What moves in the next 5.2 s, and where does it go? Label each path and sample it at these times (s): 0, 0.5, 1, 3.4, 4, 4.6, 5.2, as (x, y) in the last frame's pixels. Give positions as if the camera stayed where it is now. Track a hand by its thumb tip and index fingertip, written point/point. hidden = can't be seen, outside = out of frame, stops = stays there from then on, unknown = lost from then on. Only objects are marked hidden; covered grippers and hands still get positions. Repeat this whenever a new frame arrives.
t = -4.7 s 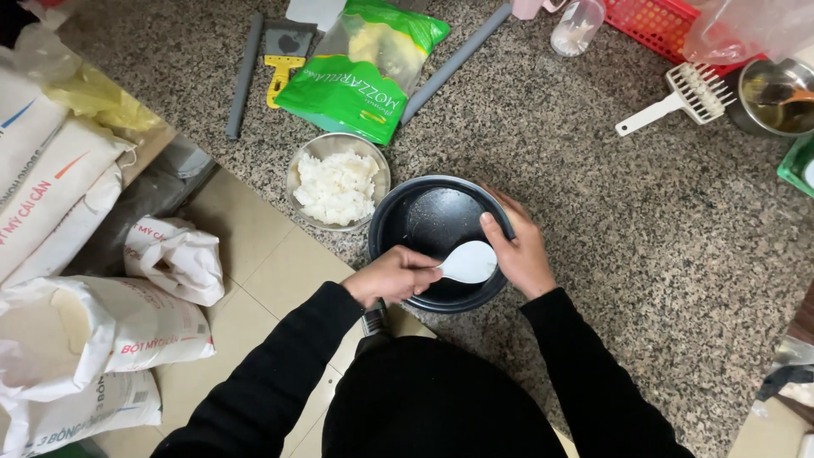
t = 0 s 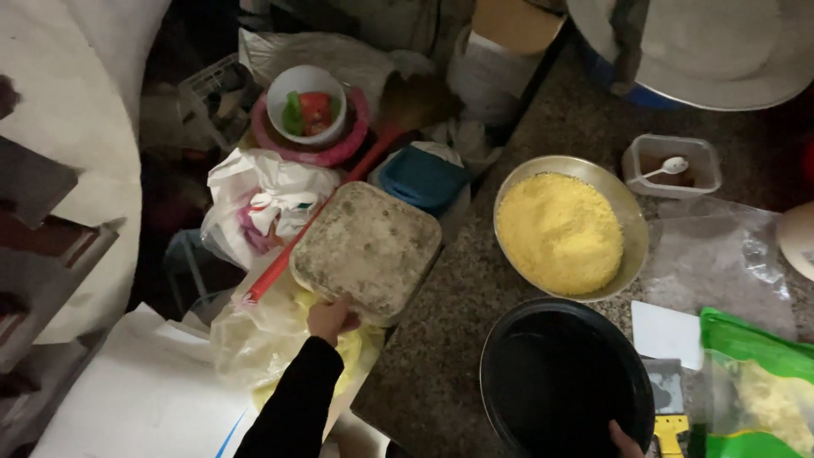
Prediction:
black rice cooker pot: hidden hidden (630, 398) (575, 391) (495, 322) (505, 348) (534, 344)
stained square lid: (366, 251) (356, 234) (349, 254) (542, 426) stops
small measuring cup: hidden hidden hidden (366, 264) (377, 245) (506, 322) (374, 239)
left hand: (354, 297)/(351, 310) (329, 260)/(322, 270) (292, 300)/(289, 326) (372, 266)/(367, 253) (360, 258)/(349, 221) (496, 368)/(538, 363) (379, 256)/(344, 205)

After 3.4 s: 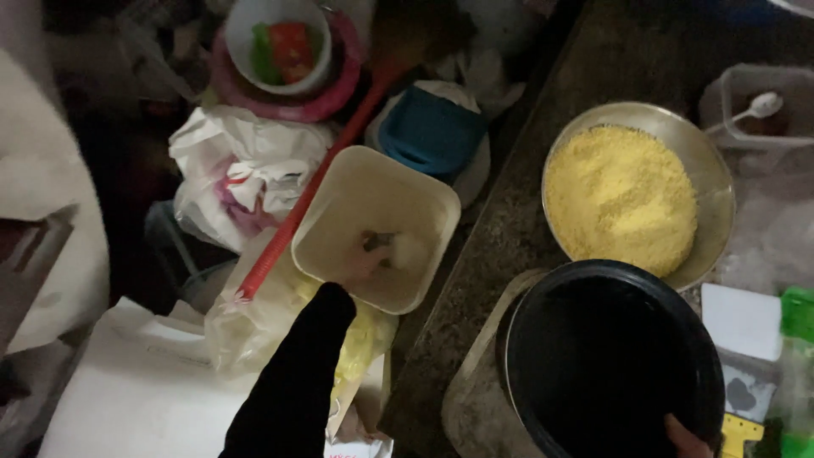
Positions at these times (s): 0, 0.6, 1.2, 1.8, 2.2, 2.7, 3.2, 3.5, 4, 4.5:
black rice cooker pot: (613, 369) (553, 337) (581, 389) (596, 354) (732, 385) (802, 434) (704, 396) (667, 390) (632, 422) outside
stained square lid: (490, 388) (490, 388) (490, 388) (490, 388) (490, 388) (481, 374) (334, 236) (385, 250) (393, 250) (393, 250)
small measuring cup: (379, 247) (411, 273) (637, 431) (410, 273) (460, 332) (460, 332) hidden hidden hidden hidden
left hand: (387, 250)/(378, 233) (391, 293)/(368, 237) outside (416, 288)/(363, 223) (484, 378)/(459, 374) (378, 374)/(368, 375) (243, 241)/(233, 253) (314, 235)/(299, 243) (326, 219)/(324, 184) outside
right hand: (666, 430)/(692, 423) (592, 434)/(611, 369) (633, 427)/(623, 403) (603, 451)/(647, 396) (793, 455)/(754, 413) outside (761, 457)/(691, 425) (706, 444)/(681, 438) outside outside

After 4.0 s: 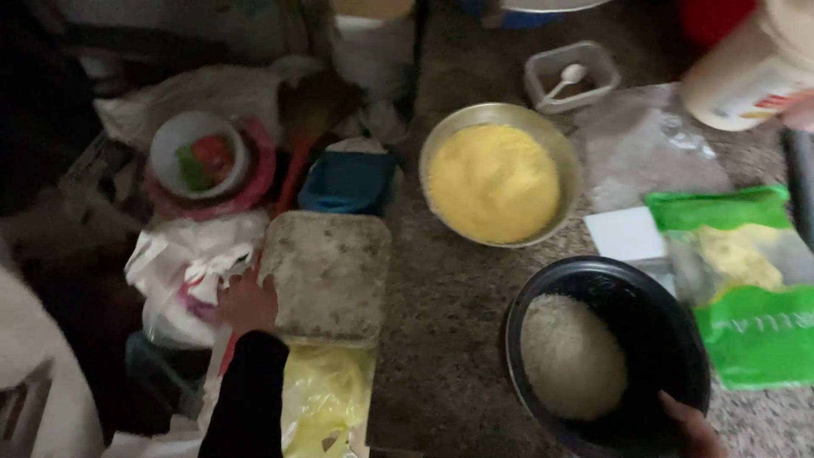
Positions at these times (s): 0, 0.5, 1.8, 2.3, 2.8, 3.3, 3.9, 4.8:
black rice cooker pot: (607, 356) outside outside outside hidden hidden outside outside
left hand: (270, 278)/(259, 249) outside/(686, 413) outside outside unknown
right hand: (660, 389)/(642, 393) outside outside outside unknown

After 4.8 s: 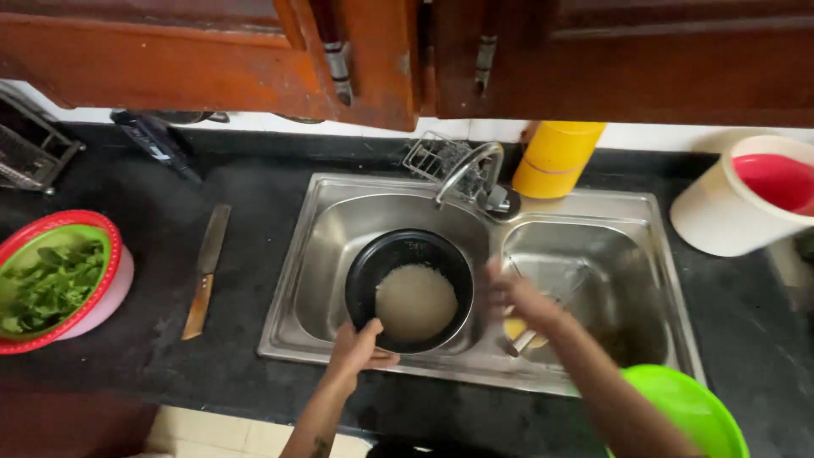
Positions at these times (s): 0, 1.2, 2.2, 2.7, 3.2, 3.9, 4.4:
black rice cooker pot: (410, 291) (411, 268) (413, 275) (411, 277) (412, 279) (415, 280) (417, 285)
left hand: (381, 325)/(369, 310) (393, 300)/(383, 307) (396, 303)/(385, 312) (398, 310)/(388, 314) (399, 310)/(389, 316) (401, 312)/(387, 314) (398, 317)/(385, 320)
right hand: (492, 260)/(482, 285) (502, 216)/(510, 204) (506, 217)/(512, 201) (505, 214)/(512, 201) (506, 211)/(509, 200) (505, 206)/(510, 206) (494, 238)/(493, 249)

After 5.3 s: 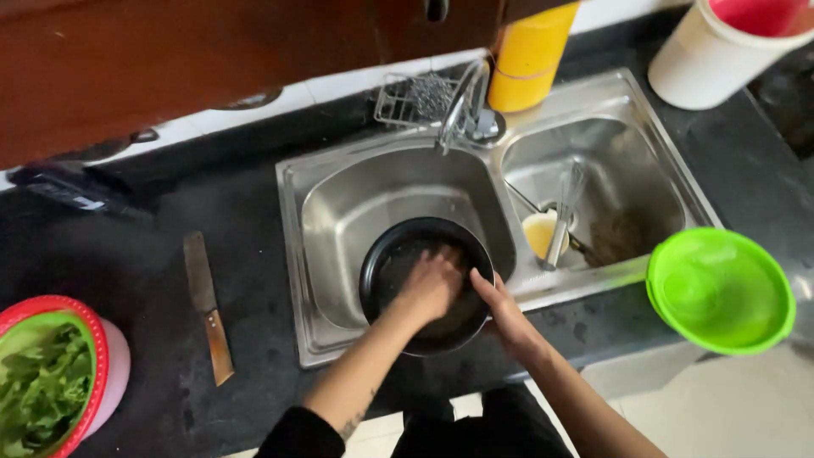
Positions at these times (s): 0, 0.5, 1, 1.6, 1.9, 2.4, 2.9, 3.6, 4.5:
black rice cooker pot: (426, 285) (421, 293) (418, 295) (426, 298) (421, 299) (422, 298) (418, 295) (440, 275) (427, 285)
left hand: (454, 291)/(459, 274) (454, 324)/(451, 315) (449, 276)/(445, 266) (473, 310)/(467, 306) (458, 277)/(455, 283) (451, 325)/(447, 320) (448, 272)/(451, 262) (475, 274)/(475, 273) (475, 293)/(463, 284)
right hand: (466, 264)/(473, 260) (457, 269)/(469, 263) (458, 268)/(467, 260) (463, 275)/(473, 267) (458, 274)/(469, 261) (460, 275)/(471, 265) (451, 282)/(458, 262) (477, 274)/(461, 271) (470, 275)/(468, 260)

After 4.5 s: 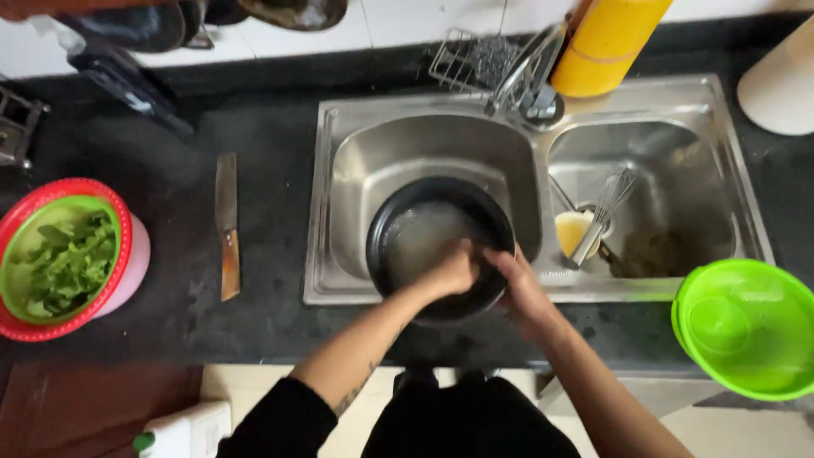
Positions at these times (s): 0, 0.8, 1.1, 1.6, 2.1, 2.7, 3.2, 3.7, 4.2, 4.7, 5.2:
black rice cooker pot: (440, 249) (437, 244) (432, 255) (434, 252) (434, 261) (436, 265) stops
left hand: (486, 269)/(476, 259) (484, 267)/(487, 252) (471, 221)/(469, 230) (469, 289)/(469, 279) (459, 241)/(459, 228) (484, 276)/(483, 273) (432, 283)/(432, 268) (481, 269)/(476, 275) (437, 298)/(434, 286) (479, 266)/(474, 271) (438, 313)/(433, 306)
right hand: (486, 248)/(487, 235) (482, 243)/(482, 236) (478, 254)/(482, 238) (481, 255)/(485, 239) (478, 262)/(485, 243) (478, 269)/(483, 251) (475, 267)/(487, 244) (479, 269)/(482, 250) (478, 268)/(488, 247) (478, 273)/(481, 256) (477, 271)/(487, 252)

